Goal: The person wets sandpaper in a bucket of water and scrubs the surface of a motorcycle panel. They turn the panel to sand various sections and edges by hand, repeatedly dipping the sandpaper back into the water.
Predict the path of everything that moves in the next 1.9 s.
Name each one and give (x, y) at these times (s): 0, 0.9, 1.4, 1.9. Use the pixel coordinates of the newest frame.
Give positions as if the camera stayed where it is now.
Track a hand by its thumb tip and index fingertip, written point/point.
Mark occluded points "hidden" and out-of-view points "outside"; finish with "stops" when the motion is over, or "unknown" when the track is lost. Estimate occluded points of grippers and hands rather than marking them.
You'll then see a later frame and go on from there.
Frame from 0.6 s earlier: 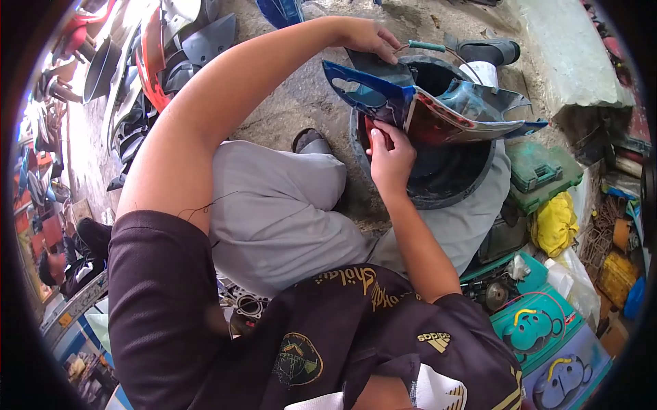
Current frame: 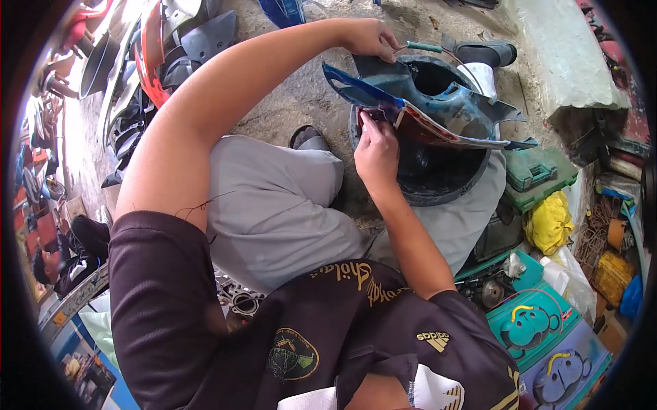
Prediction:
left hand: (392, 62)/(395, 48) (396, 59)/(382, 34) (397, 61)/(388, 43) (392, 55)/(397, 48)

